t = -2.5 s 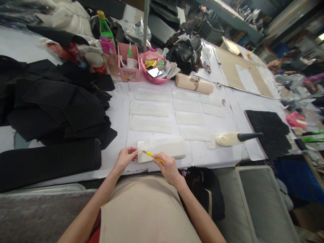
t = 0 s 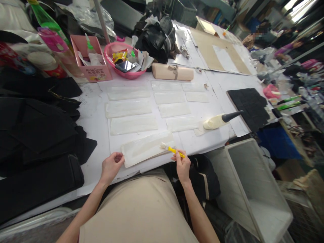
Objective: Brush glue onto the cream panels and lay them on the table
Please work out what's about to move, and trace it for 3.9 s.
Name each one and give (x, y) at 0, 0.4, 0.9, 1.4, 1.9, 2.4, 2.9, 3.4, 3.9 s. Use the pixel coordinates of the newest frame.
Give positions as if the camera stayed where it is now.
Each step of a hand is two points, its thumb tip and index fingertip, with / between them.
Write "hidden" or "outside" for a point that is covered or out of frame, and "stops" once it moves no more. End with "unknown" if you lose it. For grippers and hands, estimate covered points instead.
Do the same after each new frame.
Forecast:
yellow-handled glue brush: (173, 150) (170, 149) (162, 149) (153, 149) (144, 153) (163, 149) (149, 160) (188, 149) (209, 147)
cream panel: (148, 147) (148, 147) (149, 147) (148, 147) (149, 148) (148, 147) (148, 148) (148, 149) (188, 121)
left hand: (125, 157)/(123, 157) (125, 158)/(123, 158) (124, 157)/(123, 158) (125, 157)/(123, 157) (125, 156)/(123, 157) (125, 157)/(123, 158) (125, 157)/(122, 158) (125, 157)/(121, 158) (187, 111)/(176, 112)
right hand: (177, 153)/(175, 151) (172, 153)/(170, 151) (162, 154)/(160, 152) (154, 155)/(150, 153) (145, 160)/(142, 158) (169, 151)/(167, 150) (153, 163)/(150, 161) (192, 153)/(189, 151) (214, 150)/(208, 149)

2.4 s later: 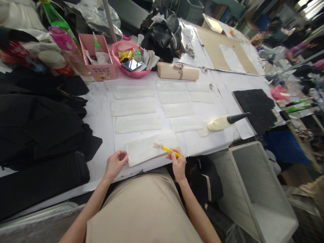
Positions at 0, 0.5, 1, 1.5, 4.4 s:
yellow-handled glue brush: (167, 149) (153, 160) (192, 150) (213, 149) hidden
cream panel: (152, 147) (151, 148) (145, 150) (161, 127) hidden
left hand: (129, 156)/(127, 156) (129, 156)/(127, 156) (130, 156)/(126, 157) (193, 112)/(183, 113) unknown
right hand: (173, 152)/(171, 150) (157, 163)/(154, 161) (196, 155)/(193, 153) (219, 152)/(212, 151) unknown

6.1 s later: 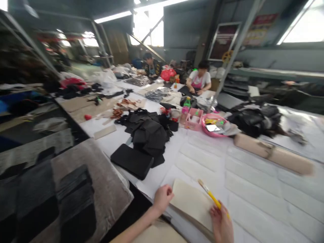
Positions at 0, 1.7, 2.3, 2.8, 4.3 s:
yellow-handled glue brush: (213, 198) outside outside outside (189, 193)
right hand: (218, 203)/(215, 200) outside outside outside (193, 195)/(191, 194)

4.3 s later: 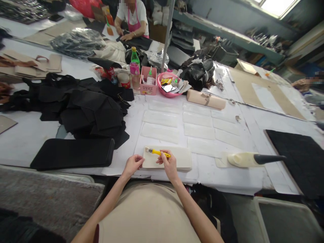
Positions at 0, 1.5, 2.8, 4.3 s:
yellow-handled glue brush: (158, 153) (198, 159) (151, 164) (158, 169)
right hand: (162, 152)/(160, 152) (203, 161)/(202, 161) (152, 170)/(148, 168) (164, 171)/(162, 170)

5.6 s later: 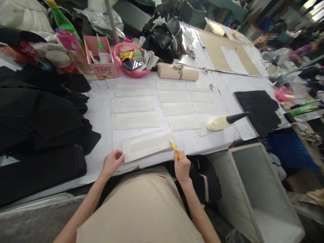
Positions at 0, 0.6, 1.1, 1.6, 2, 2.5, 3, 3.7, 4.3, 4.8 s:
yellow-handled glue brush: (175, 148) (170, 147) (166, 144) (141, 156) (151, 150) (135, 151) (165, 145) (162, 152) (137, 150) (155, 149)
right hand: (174, 154)/(172, 151) (169, 150)/(167, 148) (166, 148)/(164, 146) (146, 160)/(142, 158) (161, 148)/(160, 148) (147, 148)/(146, 148) (169, 148)/(168, 146) (166, 156)/(164, 153) (145, 152)/(143, 151) (159, 153)/(156, 150)

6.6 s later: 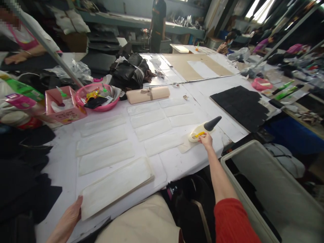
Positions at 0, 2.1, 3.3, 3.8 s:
cream panel: (117, 186) (148, 174) (190, 158) (192, 157)
left hand: (84, 193)/(93, 194) (124, 172)/(129, 173) (170, 154)/(173, 162) (164, 163)/(162, 166)
right hand: (199, 136)/(200, 134) (175, 159)/(171, 166) (211, 151)/(205, 156) unknown

